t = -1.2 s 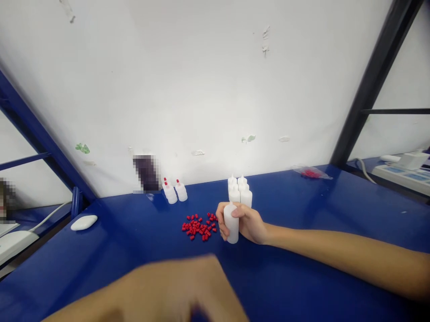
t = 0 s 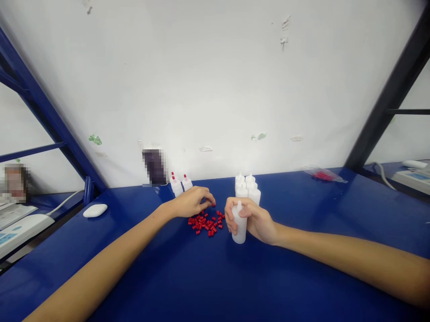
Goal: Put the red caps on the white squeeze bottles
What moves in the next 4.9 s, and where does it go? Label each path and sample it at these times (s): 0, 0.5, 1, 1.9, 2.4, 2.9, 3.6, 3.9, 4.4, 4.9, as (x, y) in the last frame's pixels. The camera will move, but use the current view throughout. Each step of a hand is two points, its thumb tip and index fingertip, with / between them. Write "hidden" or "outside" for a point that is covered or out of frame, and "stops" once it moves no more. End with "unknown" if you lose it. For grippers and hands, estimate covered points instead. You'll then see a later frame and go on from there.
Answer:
stack of white nozzle lids: (239, 224) (238, 226) (241, 226) (243, 225) (244, 227) (244, 228) (238, 232) (236, 232) (237, 232) (241, 234)
small red cap: hidden hidden hidden (243, 198) (244, 207) (237, 198) (174, 195) (171, 198) stops
small red cap: hidden hidden hidden hidden hidden hidden hidden hidden (199, 203) (240, 206)
left hand: (212, 204)/(216, 208) (215, 205)/(217, 208) (215, 209)/(219, 209) (246, 195)/(244, 194) (247, 207)/(248, 193) (239, 199)/(240, 193) (173, 198)/(176, 196) (187, 211)/(195, 207) (200, 207)/(199, 205) (241, 212)/(245, 212)
right hand: (239, 215)/(233, 219) (228, 209)/(233, 222) (243, 212)/(238, 226) (243, 192)/(236, 221) (240, 196)/(239, 221) (238, 203)/(237, 228) (226, 219)/(230, 229) (224, 217)/(228, 227) (220, 219)/(224, 227) (222, 221)/(232, 235)

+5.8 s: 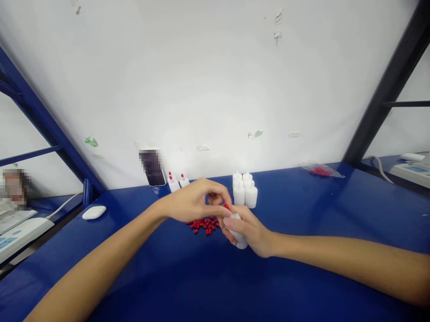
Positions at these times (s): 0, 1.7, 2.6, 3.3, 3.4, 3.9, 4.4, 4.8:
stack of white nozzle lids: (238, 232) (231, 244) (227, 250) (232, 241) (232, 242) (233, 240) (235, 239) (240, 243)
small red cap: hidden hidden hidden hidden hidden hidden (229, 216) (196, 202)
right hand: (223, 218)/(227, 232) (227, 224)/(227, 246) (221, 234)/(219, 259) (225, 222)/(215, 240) (223, 222)/(219, 244) (225, 217)/(224, 240) (230, 213)/(229, 243) (228, 218)/(235, 247)

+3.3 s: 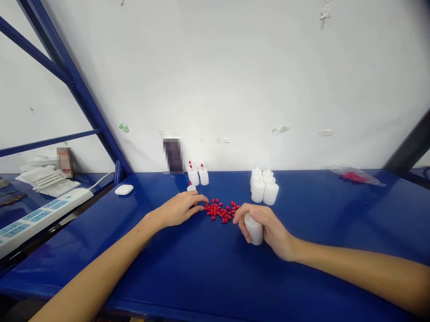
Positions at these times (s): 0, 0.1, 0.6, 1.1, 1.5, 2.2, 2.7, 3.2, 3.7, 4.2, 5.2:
stack of white nozzle lids: (254, 229) (254, 229) (255, 228) (258, 227) (263, 231) (256, 231) (257, 228) (253, 231) (256, 228) (256, 233) (256, 228)
small red cap: hidden hidden hidden (257, 203) (221, 188) (188, 174) (194, 179) (194, 179) (194, 179) (194, 179) hidden
small red cap: hidden hidden hidden hidden hidden hidden hidden hidden (253, 210) (226, 193) (196, 174)
left hand: (206, 206)/(209, 205) (206, 206)/(208, 207) (205, 205)/(209, 206) (254, 206)/(254, 207) (261, 217)/(258, 216) (187, 176)/(187, 175) (202, 196)/(204, 196) (209, 208)/(211, 211) (248, 214)/(252, 215) (252, 226)/(254, 226) (196, 181)/(195, 177)
right hand: (249, 210)/(237, 225) (247, 210)/(240, 230) (249, 206)/(245, 227) (254, 202)/(250, 231) (252, 207)/(256, 235) (243, 211)/(243, 231) (249, 209)/(245, 233) (242, 221)/(244, 241) (249, 206)/(249, 236) (246, 218)/(245, 232) (246, 212)/(238, 224)

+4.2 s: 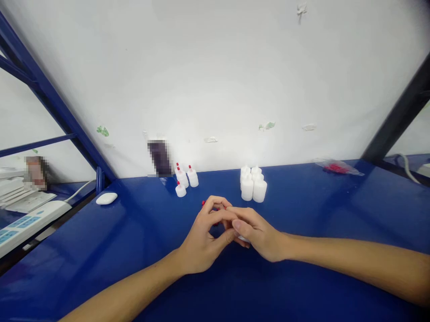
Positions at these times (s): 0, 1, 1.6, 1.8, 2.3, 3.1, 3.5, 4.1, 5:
stack of white nozzle lids: (243, 237) (243, 230) (237, 231) (239, 231) (235, 240) (211, 208) (202, 195) (180, 183) (180, 184)
small red cap: (209, 198) (179, 179) (177, 180) (177, 180) (177, 180) (177, 180) hidden hidden hidden
small red cap: hidden hidden hidden hidden (226, 238) hidden hidden (177, 175) (178, 174)
left hand: (239, 229)/(241, 228) (182, 185)/(181, 180) (196, 218)/(190, 223) (206, 220)/(197, 227) (227, 237)/(219, 243) (236, 245)/(235, 241) (192, 189)/(193, 193) (174, 175)/(171, 166) (214, 226)/(218, 222)
right hand: (231, 222)/(232, 237) (232, 215)/(225, 228) (226, 215)/(226, 238) (229, 214)/(233, 241) (228, 245)/(232, 257) (231, 246)/(226, 249) (225, 224)/(224, 230) (236, 221)/(232, 232) (261, 166)/(256, 166)

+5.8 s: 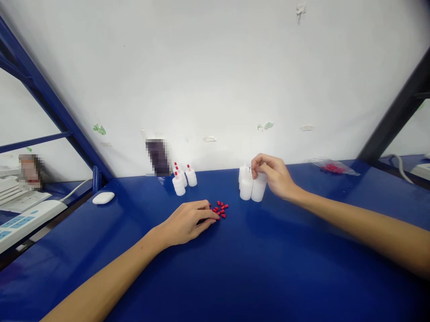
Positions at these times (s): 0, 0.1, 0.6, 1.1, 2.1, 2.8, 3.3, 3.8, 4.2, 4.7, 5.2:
stack of white nozzle lids: (259, 187) (258, 187) (260, 199) (248, 215) (249, 216) (248, 217) (250, 221) (254, 226) (250, 228) (250, 225) (246, 226)
white nozzle lid: hidden hidden hidden hidden hidden hidden hidden hidden (210, 179) (195, 191) (193, 190)
small red cap: hidden hidden hidden hidden hidden (251, 191) (246, 194) (222, 180) (207, 171) (202, 175) (197, 180)
left hand: (214, 221)/(221, 221) (214, 220)/(221, 220) (215, 222)/(219, 221) (216, 214)/(217, 214) (248, 187)/(256, 186) (250, 192)/(250, 191) (254, 202)/(254, 200) (257, 208)/(261, 208) (207, 178)/(206, 177) (193, 189)/(197, 187) (197, 201)/(203, 201)
right hand: (257, 168)/(253, 171) (257, 169)/(253, 171) (256, 183)/(255, 185) (240, 203)/(237, 208) (241, 210)/(243, 214) (249, 189)/(243, 218) (245, 190)/(242, 219) (248, 199)/(250, 228) (229, 220)/(246, 229) (246, 203)/(243, 223) (239, 200)/(238, 224)

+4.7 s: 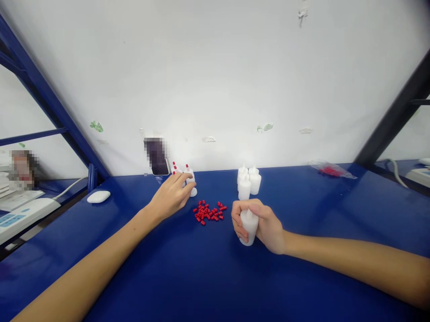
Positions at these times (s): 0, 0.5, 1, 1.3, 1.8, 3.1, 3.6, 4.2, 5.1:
stack of white nozzle lids: (248, 227) (244, 228) (242, 231) stops
white nozzle lid: hidden hidden hidden hidden hidden hidden (233, 209) (192, 186) (191, 188)
small red cap: (200, 176) (195, 181) (190, 185) (190, 185) (190, 185) (190, 185) (190, 185) hidden hidden
left hand: (191, 190)/(196, 188) (195, 202)/(201, 202) (199, 202)/(201, 204) (199, 201)/(207, 198) (201, 202)/(206, 202) (240, 215)/(246, 204) (225, 198)/(228, 195) (189, 184)/(193, 181) (193, 208)/(209, 207)
right hand: (246, 205)/(242, 226) (238, 202)/(236, 226) (235, 207)/(237, 234) (234, 206)/(233, 233) (233, 204)/(233, 234) (238, 205)/(238, 242) (234, 213)/(236, 237) (240, 236)/(240, 240) (233, 213)/(235, 233)

